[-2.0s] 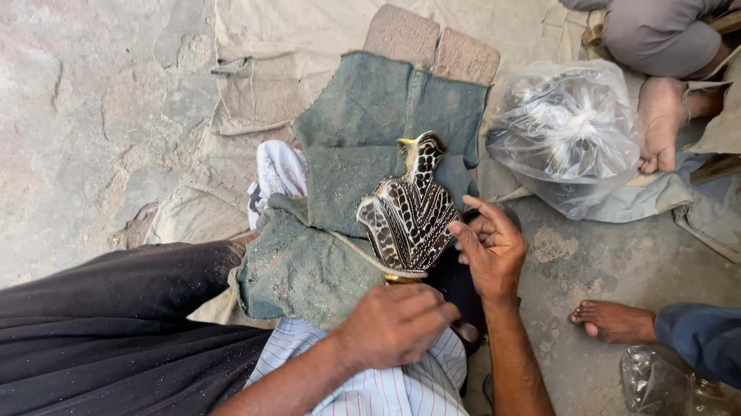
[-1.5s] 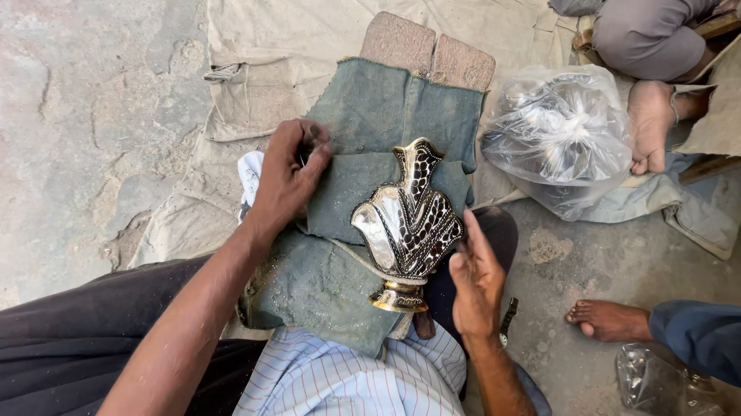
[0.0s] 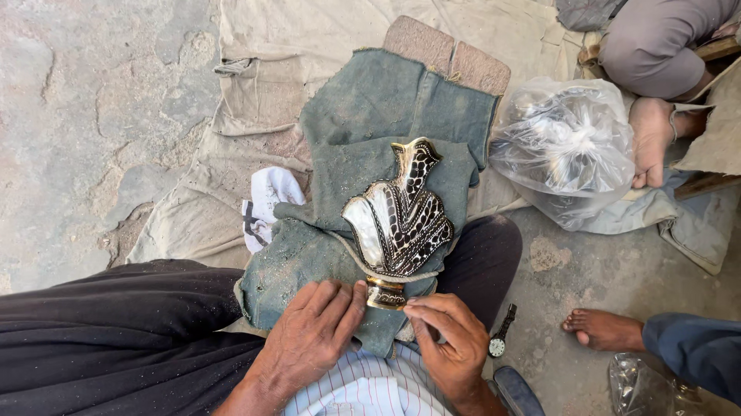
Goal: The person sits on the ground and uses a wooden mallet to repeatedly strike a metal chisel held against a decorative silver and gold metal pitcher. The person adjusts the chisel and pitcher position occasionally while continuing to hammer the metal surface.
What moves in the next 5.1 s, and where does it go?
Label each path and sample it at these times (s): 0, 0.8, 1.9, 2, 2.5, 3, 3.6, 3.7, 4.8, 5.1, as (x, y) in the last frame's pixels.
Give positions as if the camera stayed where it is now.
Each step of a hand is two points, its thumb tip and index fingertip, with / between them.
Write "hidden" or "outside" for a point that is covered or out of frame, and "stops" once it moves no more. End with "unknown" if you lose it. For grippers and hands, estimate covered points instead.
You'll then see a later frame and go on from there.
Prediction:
engraved silver and gold pitcher: (399, 225) (387, 195) stops
small metal chisel: hidden hidden (402, 227) (397, 221) (384, 219) (381, 216) (382, 226) (383, 226) (388, 237) (385, 230)
wooden mallet stick: hidden hidden (520, 256) (579, 242) (608, 197) (572, 174) (522, 219) (525, 215) (587, 189) (555, 217)
left hand: (348, 326)/(362, 283) (333, 298)/(347, 261) (393, 251)/(403, 216) (389, 246)/(399, 208) (383, 243)/(385, 208) (381, 240)/(378, 207) (380, 245)/(384, 212) (380, 246)/(384, 213) (380, 251)/(385, 225) (379, 248)/(386, 218)
right hand: (408, 314)/(409, 306) (474, 262)/(474, 249) (493, 293)/(507, 268) (508, 293)/(529, 257) (562, 270)/(563, 240) (548, 239)/(558, 209) (571, 260)/(557, 208) (569, 258)/(555, 207) (550, 250)/(546, 217) (558, 250)/(564, 220)

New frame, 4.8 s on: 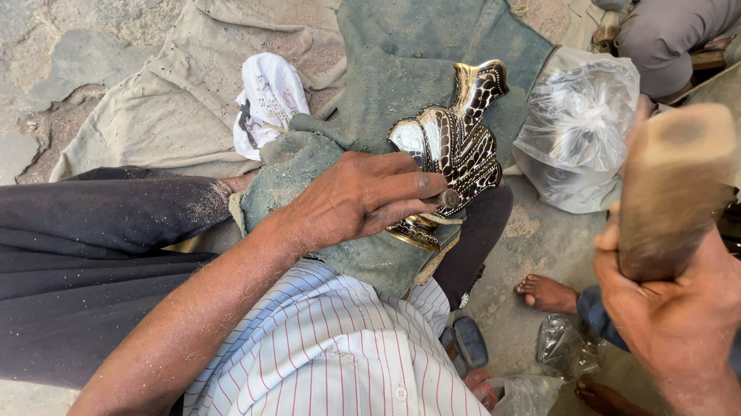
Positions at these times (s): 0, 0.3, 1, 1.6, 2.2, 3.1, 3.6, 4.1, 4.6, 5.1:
small metal chisel: (441, 200) (440, 191) (436, 191) (438, 190) (438, 191) (433, 186) (428, 187) (437, 184) (437, 164) (439, 167)
wooden mallet stick: (671, 194) (614, 212) (547, 218) (556, 214) (612, 208) (559, 206) (540, 210) (614, 182) (667, 226) (692, 214)
left hand: (427, 214)/(442, 186) (426, 210)/(446, 177) (426, 210)/(440, 178) (425, 207)/(442, 178) (424, 207)/(437, 178) (422, 202)/(437, 175) (425, 200)/(442, 169) (425, 200)/(443, 168) (427, 193)/(437, 155) (424, 194)/(439, 156)
right hand: (602, 244)/(615, 212) (604, 244)/(626, 218) (611, 250)/(614, 210) (608, 248)/(615, 201) (610, 243)/(624, 212) (620, 243)/(627, 202) (610, 241)/(615, 200) (610, 236)/(629, 200) (600, 223)/(629, 211) (605, 249)/(620, 236)

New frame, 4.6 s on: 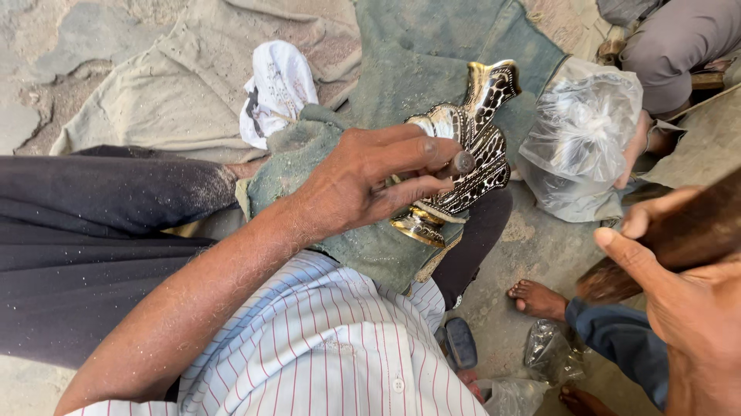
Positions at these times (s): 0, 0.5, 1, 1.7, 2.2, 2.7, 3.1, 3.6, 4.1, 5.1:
wooden mallet stick: (671, 240) (695, 229) (558, 207) (647, 179) (568, 200) (571, 181) (681, 263) (588, 184) (618, 159) (674, 164)
right hand: (605, 233)/(635, 224) (608, 260)/(623, 248) (603, 254)/(616, 206) (604, 254)/(618, 214) (612, 249)/(619, 205) (608, 229)/(616, 195) (631, 243)/(657, 240) (617, 241)/(633, 202) (608, 236)/(618, 197) (616, 238)/(630, 210)

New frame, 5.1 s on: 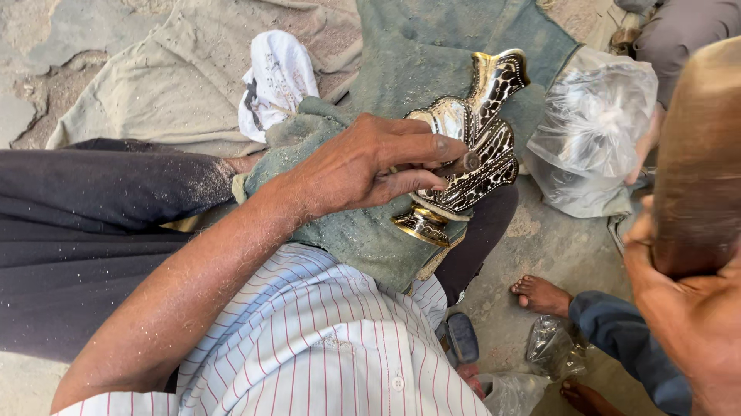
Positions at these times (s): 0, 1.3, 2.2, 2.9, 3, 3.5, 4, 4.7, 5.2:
small metal chisel: (459, 165) (448, 185) (435, 152) (448, 152) (452, 160) (376, 299) (368, 144) (368, 149) (379, 152)
wooden mallet stick: (700, 162) (647, 210) (668, 255) (702, 245) (701, 250) (584, 198) (493, 217) (503, 193) (514, 177)
left hand: (438, 191)/(460, 154) (435, 202)/(454, 172) (436, 185)/(440, 153) (442, 190)/(450, 152) (442, 191)/(451, 156) (391, 326)/(390, 304) (385, 183)/(369, 151) (380, 178)/(362, 137) (390, 183)/(388, 161)
right hand: (634, 239)/(649, 209) (625, 271)/(650, 223) (578, 255)/(611, 239) (651, 236)/(662, 246) (651, 238)/(662, 243) (509, 215)/(536, 198) (466, 224)/(475, 212) (467, 214)/(476, 204) (455, 193)/(463, 184)

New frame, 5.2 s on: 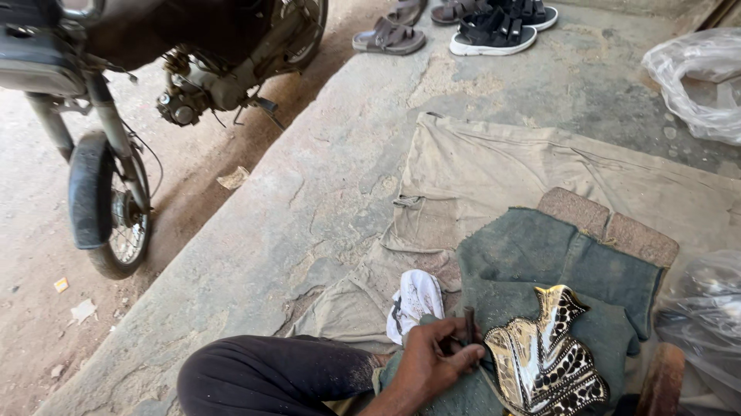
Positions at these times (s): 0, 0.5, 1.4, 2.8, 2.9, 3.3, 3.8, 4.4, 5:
small metal chisel: (470, 329) (479, 321) (469, 309) (503, 299) (502, 301) (503, 301) (506, 305) (503, 307) (499, 303)
wooden mallet stick: (662, 381) (664, 389) (667, 404) (681, 331) (647, 327) (645, 320) (660, 309) (662, 309) (666, 326)
left hand: (480, 352)/(479, 337) (489, 338)/(487, 325) (479, 317)/(477, 319) (498, 325)/(508, 291) (497, 323)/(505, 290) (497, 324)/(506, 290) (499, 328)/(508, 291) (499, 329)/(511, 295) (495, 325)/(506, 290)
right hand: (590, 395)/(600, 387) (545, 358)/(553, 351) (602, 382)/(611, 374) (687, 409)/(680, 360) (684, 390)/(672, 329) (682, 376)/(657, 317) (667, 379)/(647, 318) (682, 384)/(666, 330) (685, 388)/(674, 337)

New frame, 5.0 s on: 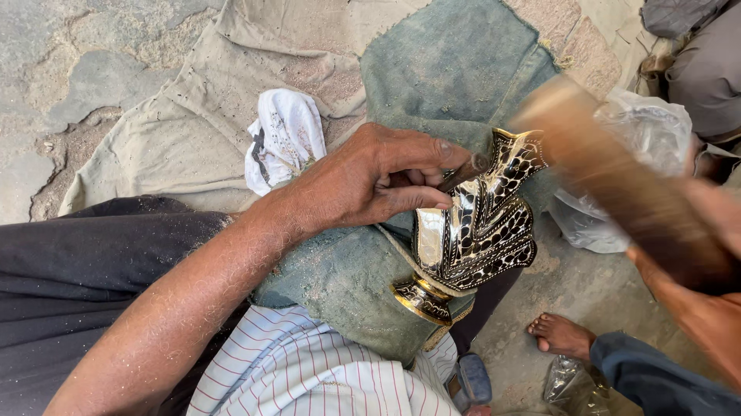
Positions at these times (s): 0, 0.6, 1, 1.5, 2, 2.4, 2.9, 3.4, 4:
wooden mallet stick: (631, 188) (627, 187) (606, 201) (654, 166) (609, 201) (615, 195) (710, 190) (698, 139) (695, 139)
right hand: (622, 255)/(633, 201) (621, 251)/(630, 201) (621, 251)/(632, 205) (620, 246)/(631, 206) (622, 246)/(633, 209) (629, 243)/(638, 212) (620, 245)/(642, 221) (713, 224)/(681, 207) (623, 253)/(643, 233)

